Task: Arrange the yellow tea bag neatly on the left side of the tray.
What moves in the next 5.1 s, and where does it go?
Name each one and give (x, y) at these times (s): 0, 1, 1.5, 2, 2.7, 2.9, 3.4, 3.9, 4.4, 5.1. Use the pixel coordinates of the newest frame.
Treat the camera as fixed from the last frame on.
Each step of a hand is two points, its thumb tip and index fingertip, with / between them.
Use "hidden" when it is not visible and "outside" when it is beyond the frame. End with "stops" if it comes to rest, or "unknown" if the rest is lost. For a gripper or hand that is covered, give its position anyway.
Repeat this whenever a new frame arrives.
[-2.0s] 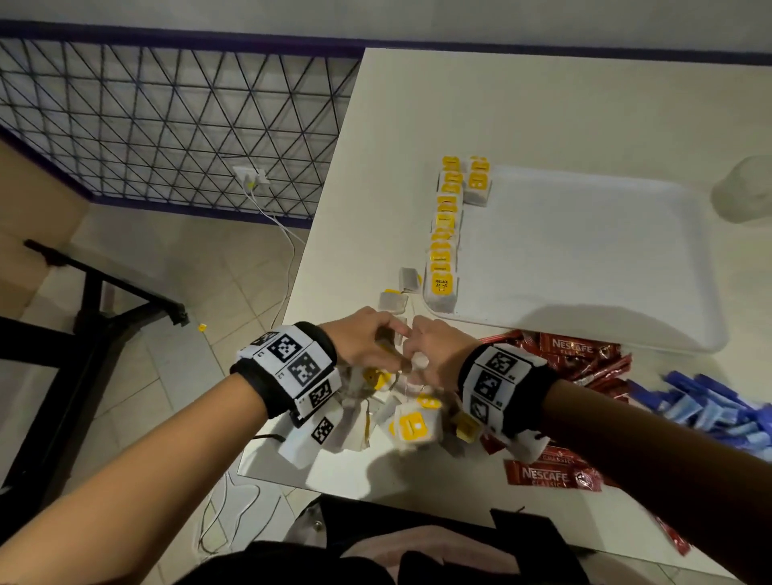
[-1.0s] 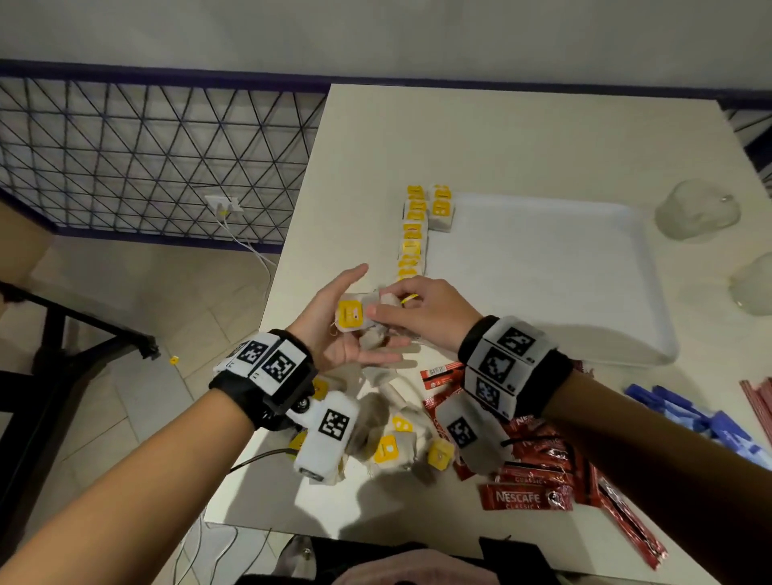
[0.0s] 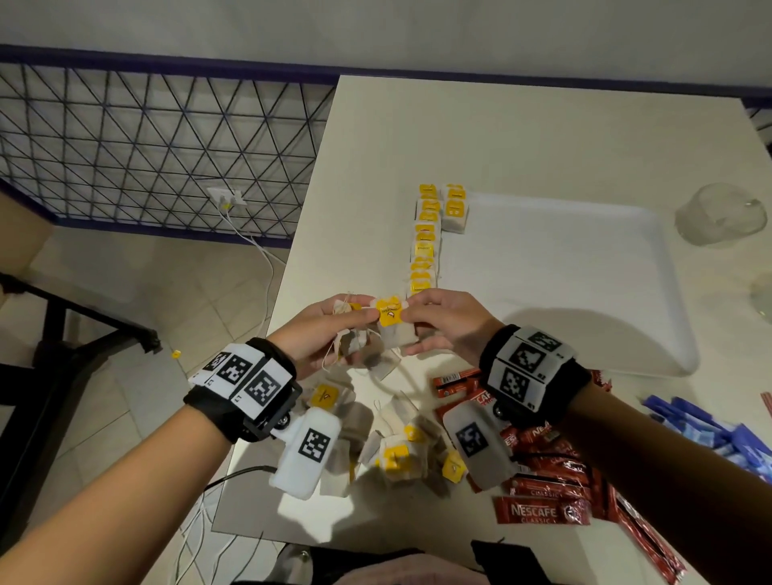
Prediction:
tea bag with yellow tag: (390, 317) (387, 324) (386, 315) (408, 300) (454, 229) (462, 233) (455, 222) stops
bunch of tea bags: (355, 339) (343, 327) (349, 327) (344, 318) (343, 300) (347, 307) (340, 300) (373, 251) (420, 246) (409, 262)
tea bag with yellow tag: hidden hidden hidden hidden hidden hidden hidden (416, 253) (454, 240) (435, 237)
left hand: (382, 313)/(381, 305) (383, 313)/(382, 309) (382, 301)/(380, 300) (375, 301)/(379, 288) (361, 317)/(334, 301) (370, 331)/(338, 312) (355, 304)/(332, 301) (418, 232)/(402, 245) (463, 225)/(463, 238) (447, 231)/(444, 242)
right hand: (394, 317)/(398, 315) (384, 312)/(387, 317) (391, 303)/(391, 311) (407, 289)/(418, 294) (459, 215)/(462, 221) (468, 218)/(467, 224) (459, 210)/(459, 216) (459, 207)/(456, 191) (459, 243)/(472, 231) (475, 220)/(494, 214)

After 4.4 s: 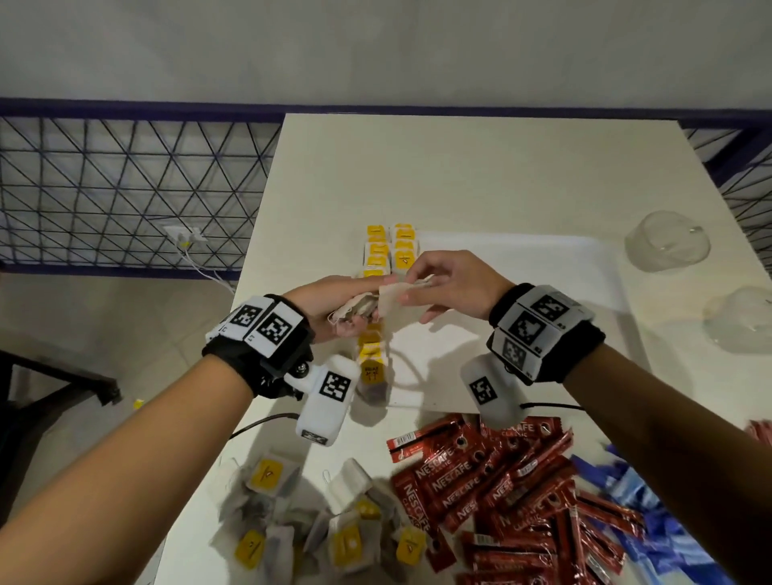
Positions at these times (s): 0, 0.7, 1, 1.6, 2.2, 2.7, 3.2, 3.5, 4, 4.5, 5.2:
bunch of tea bags: (355, 309) (345, 324) (357, 323) (365, 306) (363, 306) (376, 280) (370, 280) (362, 279) (329, 280) (325, 284) (315, 295)
tea bag with yellow tag: (392, 298) (375, 294) (397, 287) (401, 298) (396, 315) (410, 302) (398, 296) (404, 291) (406, 276) stops
left hand: (400, 282)/(402, 294) (385, 287)/(384, 298) (402, 282)/(396, 294) (400, 284)/(398, 287) (398, 312)/(401, 303) (408, 295)/(407, 286) (399, 285)/(394, 281) (386, 278)/(386, 281) (356, 263)/(356, 267) (353, 269)/(352, 272) (343, 263)/(343, 271)
right hand: (398, 299)/(409, 289) (415, 273)/(430, 270) (389, 295)/(398, 288) (419, 277)/(398, 263) (413, 274)/(409, 280) (407, 297)/(394, 298) (401, 291)/(405, 297) (405, 285)/(410, 289) (408, 269)/(417, 272) (405, 272)/(418, 268) (413, 254)/(422, 250)

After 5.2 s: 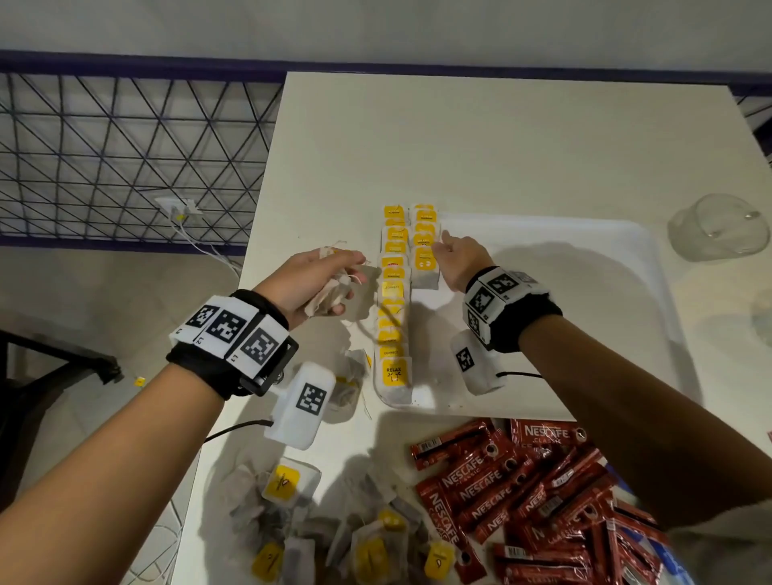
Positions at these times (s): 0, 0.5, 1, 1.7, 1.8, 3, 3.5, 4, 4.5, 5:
bunch of tea bags: (332, 289) (372, 312) (366, 324) (386, 313) (381, 304) (367, 297) (369, 293) (370, 297) (378, 297) (382, 301)
tea bag with yellow tag: hidden (391, 313) (438, 292) (428, 291) (427, 288) (428, 280) (424, 274) (424, 274) (425, 265) (425, 265)
tea bag with yellow tag: hidden hidden hidden hidden hidden hidden (380, 317) (382, 321) (407, 320) (429, 296)
left hand: (363, 253)/(363, 263) (387, 263)/(411, 302) (393, 289)/(388, 303) (419, 288)/(411, 322) (408, 279)/(403, 309) (385, 269)/(387, 283) (390, 287)/(396, 290) (393, 295)/(396, 291) (410, 298)/(410, 289) (414, 290)/(424, 295)
right hand: (437, 240)/(444, 233) (373, 331)/(371, 290) (426, 290)/(459, 300) (428, 281)/(444, 262) (431, 278)/(442, 254) (426, 269)/(427, 266) (428, 257)/(427, 260) (440, 257)/(432, 252) (401, 320)/(406, 305) (432, 294)/(422, 288)

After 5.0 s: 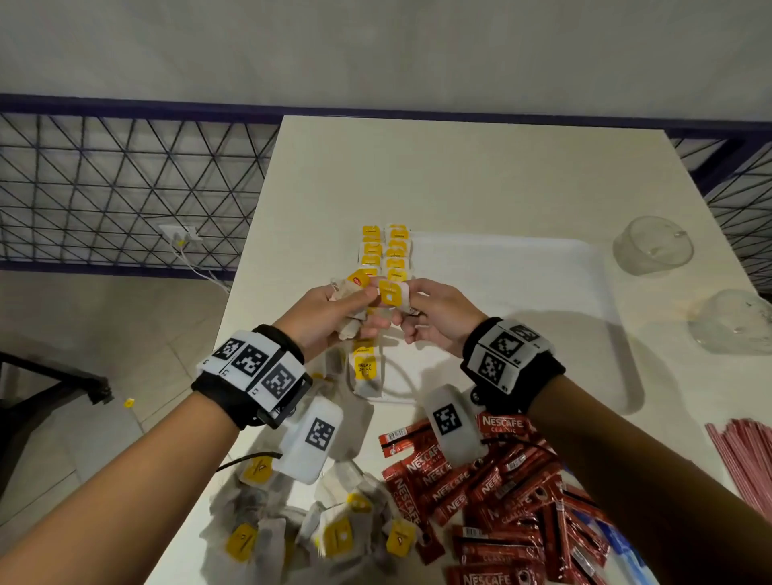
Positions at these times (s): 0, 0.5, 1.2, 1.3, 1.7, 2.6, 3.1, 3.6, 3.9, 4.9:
bunch of tea bags: (351, 298) (358, 295) (353, 296) (353, 294) (352, 291) (359, 325) hidden hidden hidden hidden
tea bag with yellow tag: hidden hidden hidden hidden hidden (380, 318) (401, 306) (390, 306) (390, 306) (399, 324)
left hand: (378, 289)/(387, 294) (389, 296)/(380, 304) (379, 302)/(372, 312) (382, 299)/(374, 306) (382, 298)/(369, 303) (378, 271)/(405, 322) (392, 303)/(390, 304) (378, 308)/(367, 306) (376, 323)/(372, 313) (396, 309)/(374, 325)
right hand: (396, 295)/(389, 291) (384, 280)/(392, 291) (396, 288)/(402, 284) (397, 286)/(402, 281) (393, 287)/(404, 286) (382, 306)/(393, 301) (393, 289)/(407, 284) (393, 290)/(404, 284) (393, 295)/(405, 281) (399, 310)/(398, 308)

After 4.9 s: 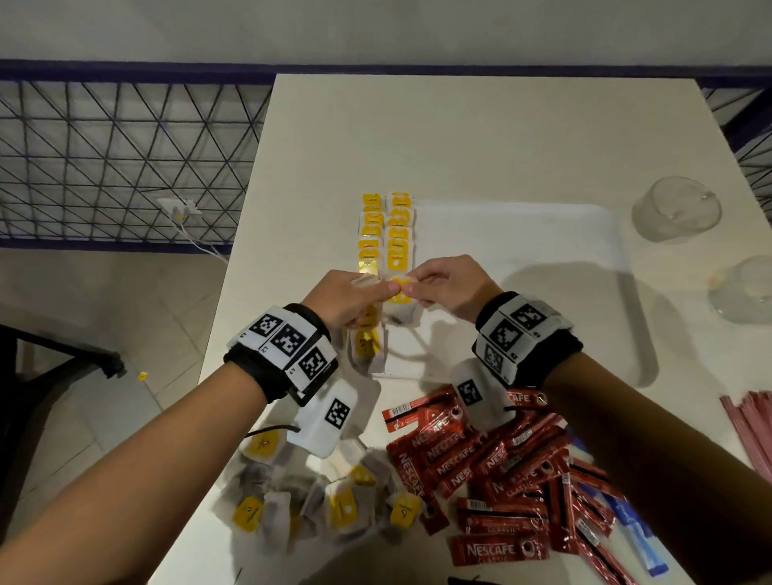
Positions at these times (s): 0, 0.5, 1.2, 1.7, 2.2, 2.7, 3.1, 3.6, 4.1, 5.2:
tea bag with yellow tag: (402, 298) (399, 273) (399, 280) (397, 275) hidden hidden hidden hidden (398, 267) (398, 267)
tea bag with yellow tag: hidden hidden hidden hidden (373, 296) (397, 287) (401, 290) (402, 275) (397, 299) (400, 282)
left hand: (398, 283)/(375, 300) (351, 253)/(356, 270) (358, 266)/(365, 273) (356, 279)/(365, 284) (390, 275)/(410, 287) (396, 285)/(412, 264) (405, 298)/(406, 287) (404, 273)/(388, 274) (405, 300)/(387, 298) (402, 292)/(382, 276)
right hand: (401, 283)/(401, 281) (399, 264)/(401, 262) (393, 303)/(410, 274) (394, 300)/(399, 280) (380, 285)/(376, 263) (416, 270)/(400, 263) (410, 251)/(408, 258) (407, 269)/(398, 279) (396, 287)/(398, 292) (393, 273)/(406, 274)

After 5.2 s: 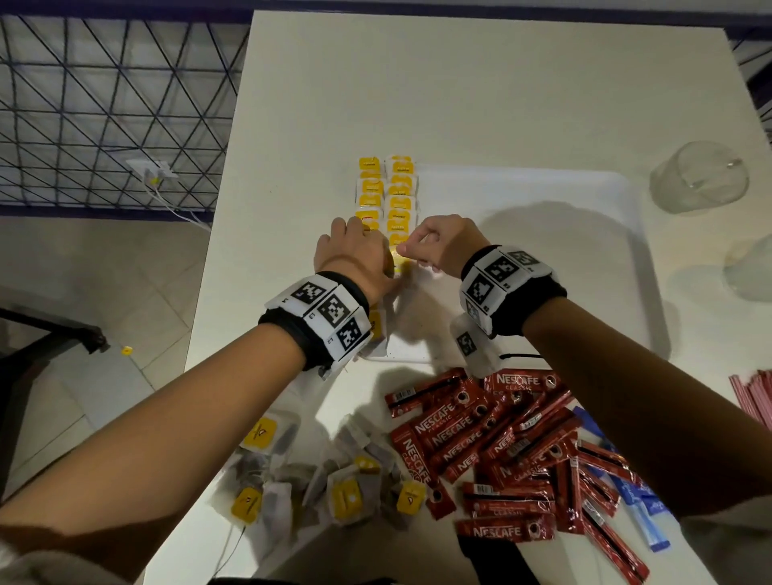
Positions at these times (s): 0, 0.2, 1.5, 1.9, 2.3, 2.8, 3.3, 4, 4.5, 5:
small bunch of tea bags: hidden hidden (325, 407) (338, 400) (319, 384) (348, 326) (356, 314) (355, 315) (361, 315) (361, 309)
tea bag with yellow tag: hidden hidden (372, 398) (370, 414) (380, 406) (398, 329) (398, 294) (401, 306) (409, 308) (406, 294)
left hand: (405, 269)/(382, 252) (394, 275)/(360, 263) (300, 389)/(309, 377) (344, 415)/(329, 390) (330, 389)/(323, 371) (359, 320)/(371, 301) (399, 302)/(398, 280) (396, 301)/(386, 301) (413, 311)/(397, 302) (393, 285)/(390, 289)
right hand: (395, 248)/(409, 250) (401, 255)/(412, 249) (370, 403)/(354, 381) (368, 436)/(360, 404) (365, 402)/(375, 402) (379, 297)/(406, 306) (398, 289)/(399, 262) (411, 275)/(412, 284) (410, 272)/(406, 280) (410, 296)/(420, 301)

